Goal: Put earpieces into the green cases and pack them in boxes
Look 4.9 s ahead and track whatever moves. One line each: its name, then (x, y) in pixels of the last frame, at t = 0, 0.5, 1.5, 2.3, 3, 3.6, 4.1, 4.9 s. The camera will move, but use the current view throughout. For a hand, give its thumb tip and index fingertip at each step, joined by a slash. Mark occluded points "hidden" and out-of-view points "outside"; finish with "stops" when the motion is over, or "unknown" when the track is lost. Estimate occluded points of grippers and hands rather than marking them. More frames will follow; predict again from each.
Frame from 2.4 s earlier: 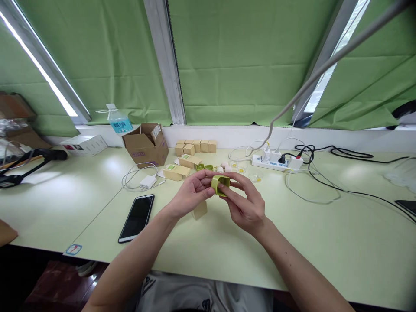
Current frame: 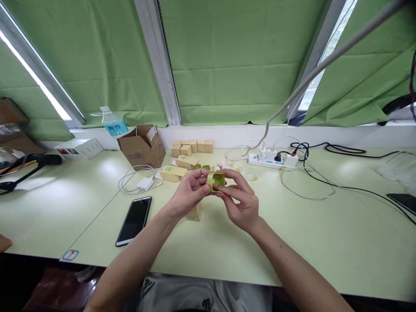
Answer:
green plastic case: (216, 182) (243, 169) (208, 188) (210, 189) stops
white rounded earpiece: (216, 170) (216, 170) (216, 170) (223, 172) (220, 186) stops
left hand: (211, 187)/(214, 177) (221, 192)/(216, 170) (205, 187)/(209, 191) (205, 188)/(209, 183) (211, 185)/(213, 177) (215, 189)/(216, 181) (215, 189)/(216, 181) (212, 188)/(215, 179)
right hand: (221, 190)/(211, 187) (243, 178)/(247, 170) (225, 180)/(220, 166) (221, 174)/(223, 167) (219, 185)/(218, 183) (218, 185)/(217, 184) (217, 186)/(215, 185) (216, 191)/(216, 183)

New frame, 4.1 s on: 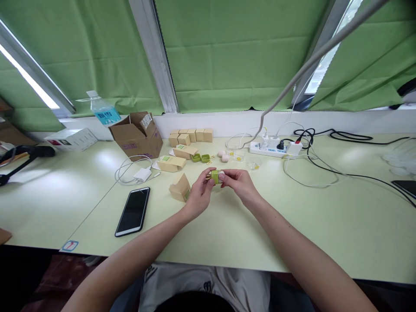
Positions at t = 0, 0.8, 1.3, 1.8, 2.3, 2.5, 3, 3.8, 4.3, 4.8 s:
green plastic case: (214, 177) (212, 176) (214, 174) (210, 174) (207, 176) (210, 179) (208, 180) (206, 181) (206, 175) (207, 175)
white rounded earpiece: (221, 177) (219, 176) (221, 174) (217, 175) (212, 176) (214, 180) (212, 180) (210, 179) (209, 178) (213, 174)
left hand: (215, 178)/(216, 170) (211, 177)/(214, 168) (212, 180)/(214, 166) (219, 183)/(213, 164) (212, 176)/(215, 167) (219, 184)/(219, 169) (216, 180)/(217, 171) (216, 182)/(215, 170) (206, 175)/(211, 169) (209, 177)/(208, 164)
right hand: (216, 175)/(215, 174) (215, 180)/(215, 172) (216, 176)/(218, 169) (213, 176)/(216, 171) (216, 183)/(208, 172) (219, 181)/(209, 173) (218, 182)/(208, 172) (215, 187)/(207, 171) (216, 184)/(213, 168) (249, 166)/(260, 160)

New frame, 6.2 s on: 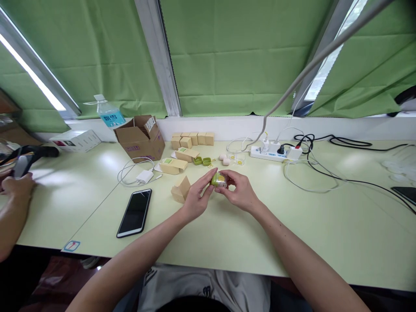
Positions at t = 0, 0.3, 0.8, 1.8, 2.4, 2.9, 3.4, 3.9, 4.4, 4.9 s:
green plastic case: (217, 179) (220, 181) (225, 177) (233, 165) (219, 176) (222, 176) (221, 176) (222, 177) (215, 186) (213, 190)
clear lid with yellow sticker: (222, 182) (222, 186) (222, 180) (223, 165) (215, 182) (218, 183) (218, 185) (219, 186) hidden hidden
small kraft paper box: (180, 191) (180, 191) (180, 191) (216, 190) (217, 195) (219, 197) (220, 203) (218, 202) (214, 198) (212, 198)
left hand: (213, 187)/(217, 170) (216, 192)/(219, 171) (180, 186)/(172, 170) (212, 190)/(210, 187) (214, 195)/(216, 188) (214, 191)/(220, 187) (214, 189)/(223, 187) (212, 191)/(216, 188) (207, 192)/(211, 180) (206, 193)/(211, 174)
right hand: (216, 188)/(217, 177) (216, 189)/(217, 179) (218, 185)/(220, 169) (227, 174)/(230, 156) (216, 185)/(216, 168) (220, 184)/(219, 166) (219, 185)/(219, 168) (221, 186)/(220, 170) (220, 193)/(211, 181) (216, 195)/(211, 191)

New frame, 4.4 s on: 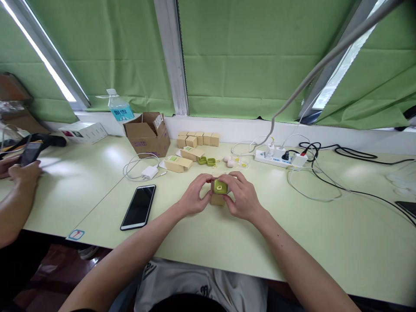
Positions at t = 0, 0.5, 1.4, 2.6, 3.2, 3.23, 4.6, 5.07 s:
small kraft paper box: (218, 198) (216, 198) (217, 195) (218, 194) (204, 140) (204, 140) (197, 141) (197, 141)
left hand: (211, 192)/(216, 181) (210, 192)/(217, 174) (214, 187)/(213, 183) (219, 203)/(224, 184) (205, 141)/(209, 133) (204, 141)/(208, 134) (201, 162)/(205, 155) (212, 164)/(214, 158)
right hand: (225, 194)/(217, 181) (220, 196)/(216, 191) (221, 190)/(220, 183) (234, 178)/(233, 181) (235, 178)/(232, 176) (235, 178)/(232, 176) (228, 185)/(224, 184) (228, 184)/(223, 181)

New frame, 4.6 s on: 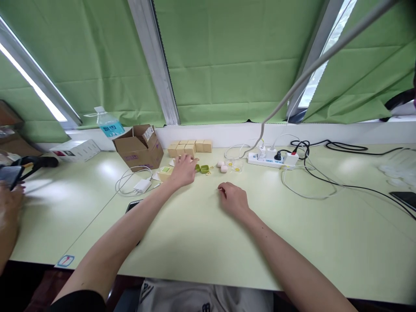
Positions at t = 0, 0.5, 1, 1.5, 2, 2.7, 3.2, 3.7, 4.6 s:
green plastic case: (204, 169) (206, 166) (199, 177) (201, 180) (212, 192) (214, 195) (216, 196) (212, 191) (212, 192)
small yellow loop: (209, 173) (209, 173) (213, 175) (216, 178) (218, 189) (217, 193) (216, 192) (214, 190) hidden
left hand: (194, 171)/(198, 163) (205, 172)/(208, 165) (206, 183)/(202, 170) (208, 187)/(204, 172) (216, 202)/(218, 176) (213, 201)/(219, 186) (216, 203)/(223, 189) (210, 196)/(216, 181) (209, 197)/(216, 183)
right hand: (223, 191)/(219, 191) (223, 190)/(218, 188) (212, 176)/(207, 174) (220, 176)/(216, 177) (225, 190)/(217, 189) (221, 193)/(218, 195) (223, 194)/(219, 200) (227, 194)/(215, 191) (223, 197)/(211, 191)

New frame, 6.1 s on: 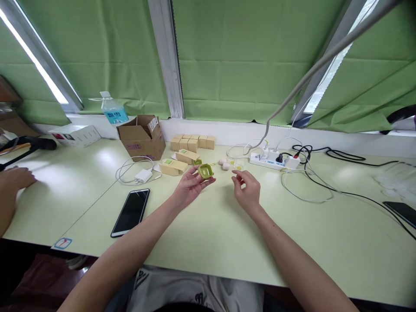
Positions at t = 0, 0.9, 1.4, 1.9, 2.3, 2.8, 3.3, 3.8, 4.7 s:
green plastic case: (206, 172) (209, 174) (214, 180) (216, 180) (217, 181) (216, 179) (215, 178) (207, 175) (211, 183)
white rounded earpiece: (226, 166) (228, 172) (221, 180) (223, 180) (223, 181) (222, 180) (222, 179) (213, 176) (215, 185)
small yellow loop: (205, 172) (207, 176) (207, 178) (209, 181) (210, 182) (209, 179) (208, 179) hidden hidden
left hand: (203, 177)/(204, 168) (207, 177)/(209, 168) (214, 183)/(216, 173) (219, 186)/(216, 174) (220, 188)/(216, 177) (218, 186)/(215, 173) (216, 185)/(216, 171) (214, 181)/(215, 173) (219, 188)/(220, 177)
right hand: (235, 177)/(231, 172) (225, 171)/(228, 166) (218, 179)/(219, 181) (219, 178)/(218, 180) (219, 178)/(218, 177) (219, 177)/(216, 175) (219, 176)/(217, 173) (220, 182)/(220, 170) (221, 189)/(214, 178)

